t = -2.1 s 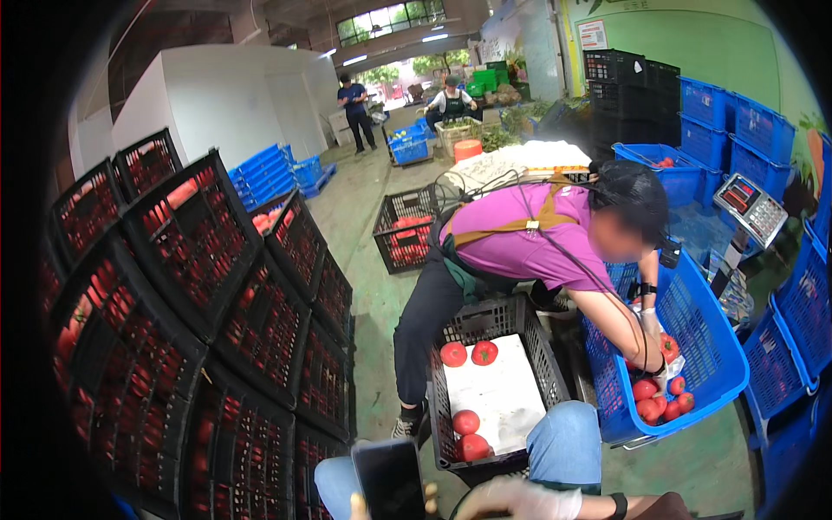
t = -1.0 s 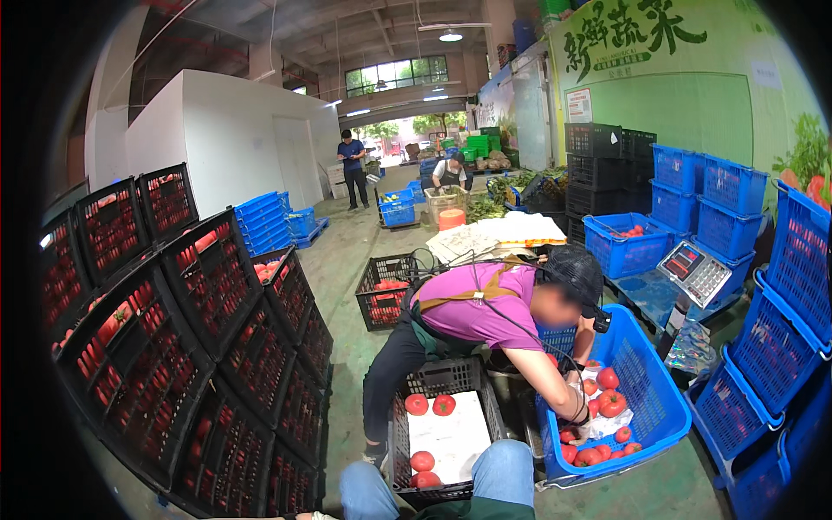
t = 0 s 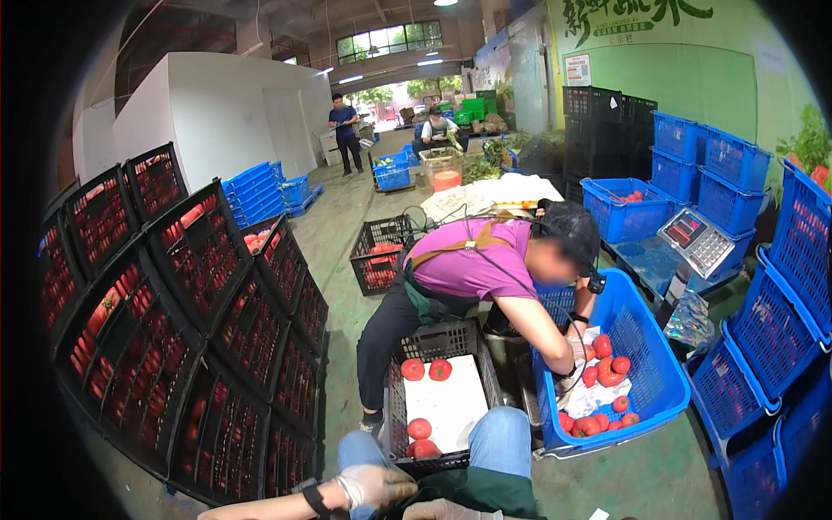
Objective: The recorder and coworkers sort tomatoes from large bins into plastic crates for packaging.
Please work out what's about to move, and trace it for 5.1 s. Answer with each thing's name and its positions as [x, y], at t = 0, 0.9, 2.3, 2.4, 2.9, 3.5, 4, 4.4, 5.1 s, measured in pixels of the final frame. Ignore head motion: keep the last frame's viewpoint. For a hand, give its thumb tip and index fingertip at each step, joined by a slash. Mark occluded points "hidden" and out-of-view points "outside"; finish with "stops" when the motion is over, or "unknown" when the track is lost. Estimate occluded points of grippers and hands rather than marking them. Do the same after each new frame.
red tomato: [419, 429] [419, 429] [422, 372] [405, 377] [362, 368] [359, 370] [389, 401] [392, 425] [387, 388]
large red tomato: [424, 450] [424, 450] [424, 450] [424, 450] [424, 450] [417, 438] [406, 361] [389, 373] [423, 338]
left hand: [418, 493]/[408, 491] [378, 377]/[390, 380] [382, 352]/[401, 355] [360, 354]/[382, 354] [318, 346]/[342, 343] [326, 347]/[351, 342] [349, 355]/[374, 360] [368, 372]/[385, 380] [345, 351]/[378, 353]
right hand: outside [442, 417]/[437, 412] [428, 336]/[419, 343] [428, 365]/[423, 364] [422, 457]/[422, 452] [410, 441]/[416, 436] [426, 340]/[402, 356] [397, 369]/[404, 356] [435, 341]/[422, 340]

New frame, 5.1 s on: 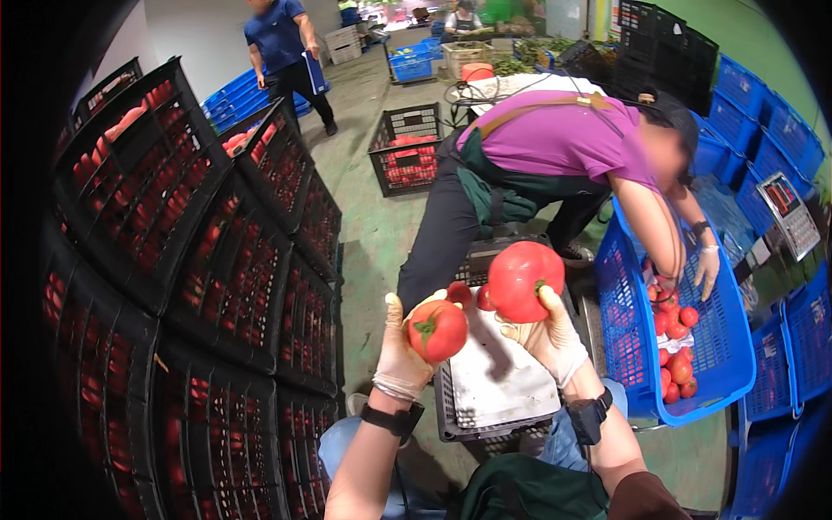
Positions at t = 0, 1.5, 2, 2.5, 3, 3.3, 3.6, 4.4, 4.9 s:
red tomato: [437, 330] [698, 346] hidden hidden hidden hidden hidden hidden hidden
large red tomato: [525, 281] [717, 322] [686, 343] [669, 349] hidden hidden hidden hidden hidden
red tomato with green stem: [486, 298] [486, 298] [486, 298] [486, 298] [486, 298] [486, 298] [493, 301] [479, 343] [457, 349]
left hand: [391, 298]/[442, 296] [426, 308]/[436, 299] [439, 312]/[445, 306] [445, 322]/[449, 316] [445, 313]/[453, 309] [409, 310]/[428, 310] [361, 348]/[382, 352] [440, 340]/[439, 312] [420, 326]/[454, 336]
right hand: [544, 287]/[511, 277] [710, 322]/[700, 317] [677, 341]/[681, 342] [667, 348]/[681, 341] [655, 315]/[656, 315] [500, 332]/[496, 304] [495, 313]/[492, 283] [485, 325]/[471, 334] [474, 325]/[468, 344]

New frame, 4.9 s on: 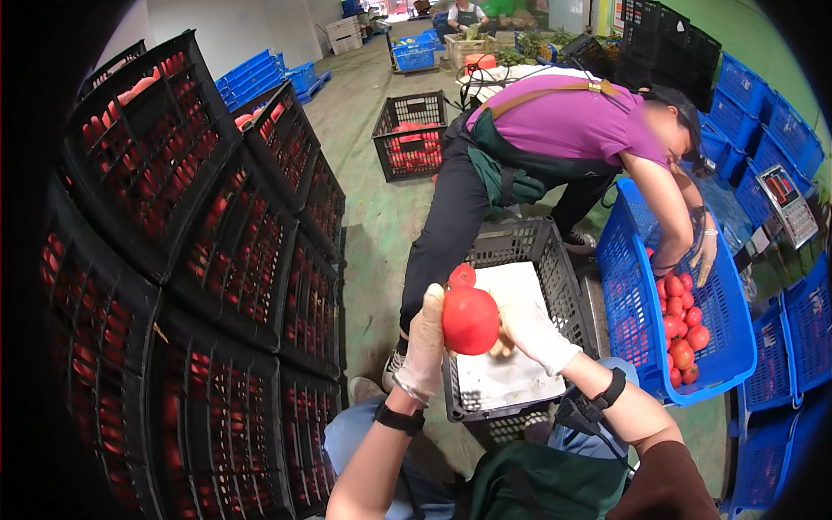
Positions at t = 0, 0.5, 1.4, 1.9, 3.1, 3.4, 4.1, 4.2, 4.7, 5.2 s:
red tomato with green stem: [469, 320] [536, 305] hidden hidden hidden hidden hidden hidden hidden hidden
red tomato: [462, 277] [462, 277] [462, 277] hidden [487, 309] [651, 314] hidden hidden hidden hidden
white paper liner: [501, 346] [501, 346] [501, 346] [501, 346] [501, 346] [501, 346] [501, 346] [501, 346] [501, 346] [502, 312]
left hand: [435, 292]/[466, 306] [426, 277]/[458, 285] [373, 285]/[410, 293] [315, 334]/[349, 357] [430, 286]/[461, 284] [426, 282]/[454, 282] [401, 287]/[433, 288] [396, 294]/[426, 295] [400, 309]/[423, 315] [406, 303]/[426, 304]
right hand: [487, 294]/[479, 316] [540, 297]/[526, 288] [548, 300]/[546, 283] [467, 312]/[472, 292] [490, 319]/[483, 286] [639, 331]/[656, 290] [501, 358]/[488, 346] [490, 365]/[480, 354] [500, 408]/[467, 365] [481, 355]/[474, 344]

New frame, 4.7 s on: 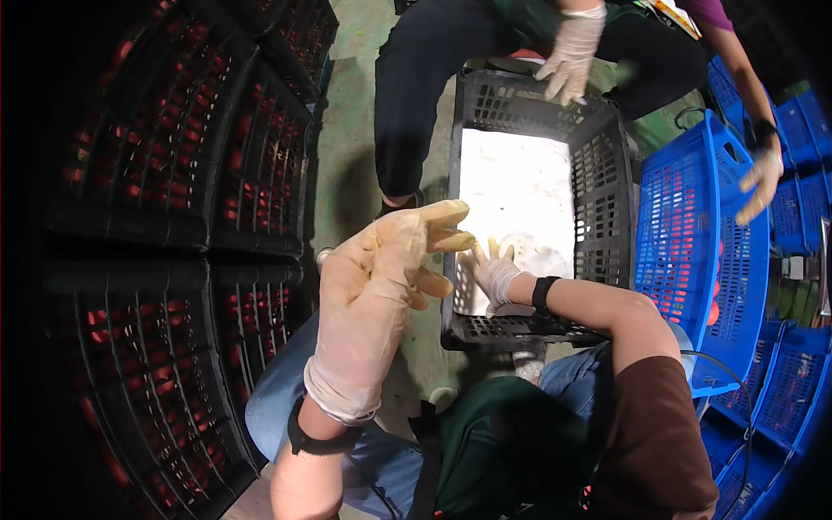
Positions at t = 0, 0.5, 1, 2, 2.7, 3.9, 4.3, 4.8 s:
white paper liner: [516, 214] [524, 198] [796, 179] [744, 456] [682, 435] stops
red tomato: hidden hidden hidden hidden hidden [419, 238] [368, 226] [428, 171]
left hand: [410, 208]/[446, 211] [424, 194]/[458, 194] [396, 148]/[451, 130] [415, 119]/[455, 114] [366, 186]/[426, 169] [329, 164]/[419, 166] [327, 169]/[380, 163] [399, 141]/[434, 132]
right hand: [494, 315]/[463, 251] [487, 246]/[480, 229] unknown

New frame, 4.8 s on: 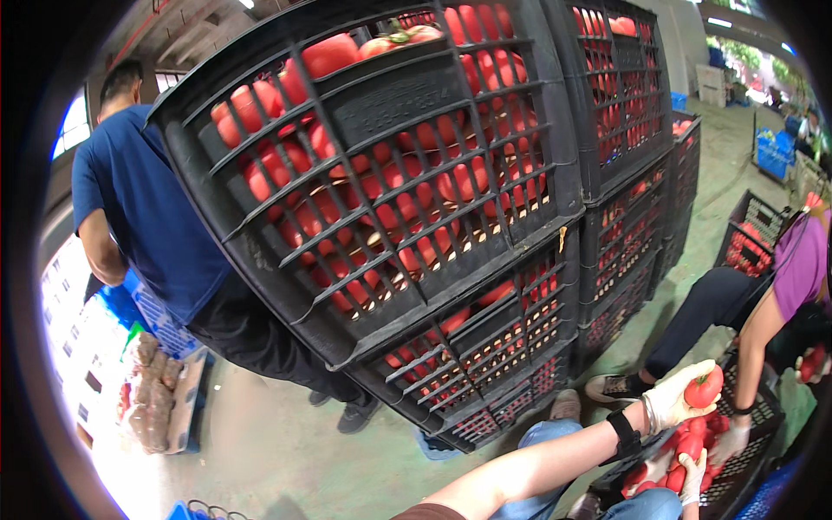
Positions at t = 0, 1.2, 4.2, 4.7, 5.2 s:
pair of red tomatoes: [690, 442] [741, 426] hidden hidden hidden
left hand: [706, 364]/[716, 370] [713, 347]/[724, 342] [677, 369]/[689, 377] [680, 371]/[688, 381] [698, 371]/[702, 383]
right hand: [684, 455]/[692, 446] [767, 429]/[748, 393] [683, 434]/[690, 430] unknown

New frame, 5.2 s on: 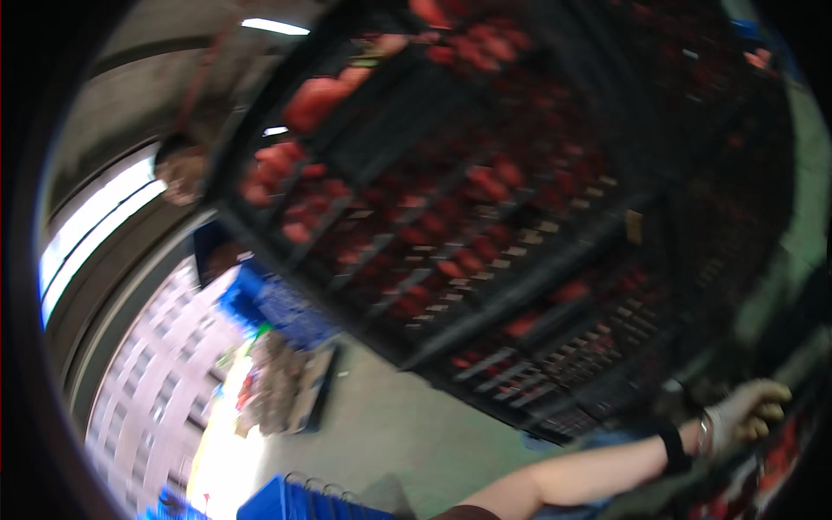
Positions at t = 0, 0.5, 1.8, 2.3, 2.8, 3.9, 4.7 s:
pair of red tomatoes: hidden hidden [774, 363] [791, 389] hidden hidden hidden
red tomato: hidden hidden hidden hidden hidden [739, 497] [768, 437]

